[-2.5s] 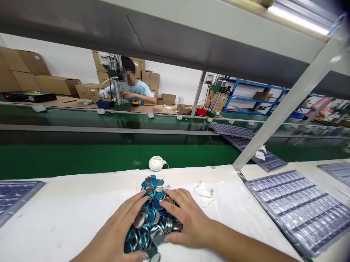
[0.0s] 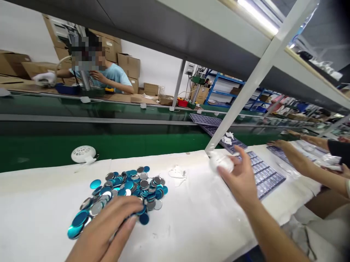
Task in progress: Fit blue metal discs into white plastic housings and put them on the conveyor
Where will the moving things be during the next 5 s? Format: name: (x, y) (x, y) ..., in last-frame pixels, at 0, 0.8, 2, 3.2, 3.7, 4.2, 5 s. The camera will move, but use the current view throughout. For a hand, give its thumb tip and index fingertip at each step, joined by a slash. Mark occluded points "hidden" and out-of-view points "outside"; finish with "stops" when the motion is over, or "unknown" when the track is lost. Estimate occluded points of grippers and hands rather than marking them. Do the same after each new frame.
white plastic housing: (221, 162) (89, 191) (107, 204) (98, 219) outside stops
white plastic housing: hidden hidden hidden hidden (231, 157) (237, 152) (121, 198)
blue metal disc: hidden (94, 259) (88, 212) (90, 233) hidden hidden outside
left hand: (134, 211)/(146, 206) (81, 175)/(107, 172) (106, 188)/(127, 181) (106, 209)/(120, 192) (86, 175)/(102, 170) (106, 182)/(113, 178) (106, 186)/(120, 190)
right hand: (217, 165)/(234, 148) (130, 250)/(128, 245) (129, 207)/(126, 205) (111, 235)/(120, 188) (207, 155)/(212, 149) (229, 151)/(239, 147) (159, 183)/(157, 185)

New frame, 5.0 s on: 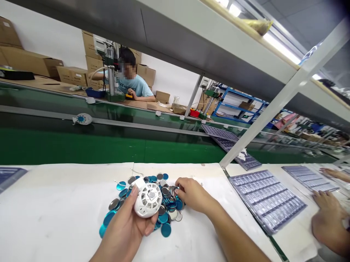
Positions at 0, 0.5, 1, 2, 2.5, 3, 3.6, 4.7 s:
white plastic housing: (148, 199) (155, 202) (156, 203) (160, 214) (140, 198) (104, 135) stops
white plastic housing: hidden hidden hidden hidden (254, 176) (257, 171) (136, 187) (155, 199)
blue metal disc: (176, 191) (167, 204) (164, 204) (161, 224) (135, 194) (140, 157) (144, 129) hidden
left hand: (141, 186)/(151, 192) (150, 190)/(156, 185) (150, 192)/(157, 186) (160, 210)/(159, 197) (144, 191)/(146, 197) unknown
right hand: (177, 190)/(175, 192) (170, 208)/(167, 203) (167, 205)/(161, 202) (162, 223)/(151, 199) (236, 171)/(232, 168) (251, 167)/(257, 165) (171, 188)/(168, 183) (169, 209)/(165, 206)

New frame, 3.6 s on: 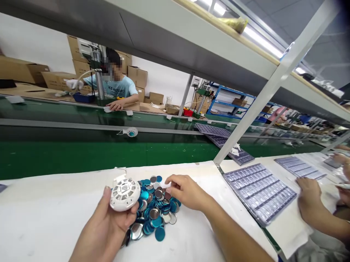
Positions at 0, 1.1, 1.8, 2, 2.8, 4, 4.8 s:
pile of blue and silver metal discs: (150, 207) (150, 207) (150, 207) (150, 207) (150, 207) (138, 213) (138, 214)
white plastic housing: (125, 194) (142, 206) (143, 209) (142, 221) (119, 202) (78, 142) (78, 142)
blue metal disc: hidden (156, 214) (152, 213) (150, 232) (123, 195) hidden hidden
left hand: (120, 187)/(131, 185) (141, 199)/(143, 187) (154, 212)/(152, 200) (150, 222)/(152, 205) (131, 191)/(136, 199) (126, 185)/(122, 177) (115, 256)/(123, 191)
right hand: (164, 191)/(161, 186) (161, 214)/(156, 211) (155, 217)/(156, 201) (153, 229)/(142, 207) (162, 189)/(157, 189) (168, 187)/(164, 192) (166, 248)/(156, 184)

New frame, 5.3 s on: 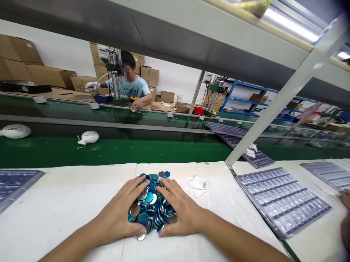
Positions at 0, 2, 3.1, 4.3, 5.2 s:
pile of blue and silver metal discs: (151, 205) (153, 216) stops
white plastic housing: hidden (271, 173) (113, 177) (124, 186) (123, 198)
blue metal disc: hidden hidden hidden (127, 190) (129, 201)
left hand: (145, 228)/(149, 182) (158, 215)/(165, 195) (98, 169)/(115, 171) (115, 176)/(130, 168) (131, 203)/(142, 178)
right hand: (160, 243)/(157, 187) (255, 166)/(274, 162) (135, 177)/(137, 176) (130, 190)/(126, 191) (124, 198)/(125, 182)

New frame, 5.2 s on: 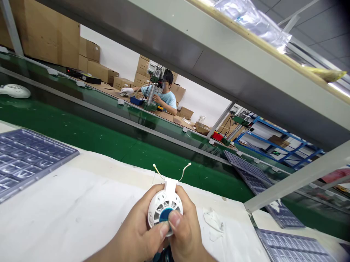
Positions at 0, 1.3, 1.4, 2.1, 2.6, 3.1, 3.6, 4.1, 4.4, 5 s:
pile of blue and silver metal discs: (163, 255) (165, 233) (164, 233) (168, 234) (165, 240) (169, 241) (169, 248) stops
white plastic housing: (165, 211) (135, 147) stops
white plastic housing: hidden hidden hidden hidden hidden hidden (312, 239) (265, 226) (236, 218) (161, 194)
blue metal disc: (167, 216) (159, 150) (159, 150) hidden hidden hidden hidden hidden hidden hidden
left hand: (175, 220)/(175, 193) (168, 209)/(165, 184) (167, 212)/(164, 183) outside/(170, 195) (170, 233)/(176, 200) (172, 207)/(176, 203) (169, 227)/(175, 199) (172, 221)/(175, 200) (175, 197)/(180, 205) (149, 175)/(163, 182)
right hand: (171, 212)/(160, 191) (169, 187)/(164, 181) (168, 190)/(160, 184) (175, 201)/(167, 189) (172, 246)/(173, 196) (181, 217)/(178, 205) (234, 198)/(229, 188) unknown

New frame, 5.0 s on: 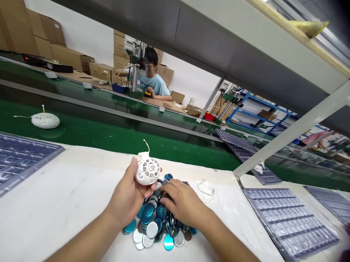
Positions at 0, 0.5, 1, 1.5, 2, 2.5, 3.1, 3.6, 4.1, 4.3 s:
white plastic housing: (148, 171) (155, 175) (166, 184) (167, 185) (171, 193) (175, 203) (170, 194) (164, 160) (160, 140) (160, 140)
white plastic housing: hidden hidden hidden hidden hidden hidden (283, 197) (296, 195) (266, 187) (200, 183)
blue metal disc: hidden (177, 183) (172, 189) (174, 189) (172, 197) (178, 210) (171, 196) (165, 162) (160, 140) (159, 134)
left hand: (138, 158)/(154, 163) (151, 163)/(160, 166) (163, 176)/(167, 170) (173, 191)/(170, 175) (172, 195)/(168, 172) (173, 206)/(173, 179) (168, 184)/(168, 175) unknown
right hand: (162, 201)/(160, 196) (176, 181)/(172, 185) (171, 191)/(171, 188) (171, 190)/(173, 183) (173, 195)/(170, 172) (181, 211)/(170, 179) (178, 188)/(161, 183) (281, 185)/(293, 182) (258, 182)/(280, 177) (191, 197)/(209, 158)

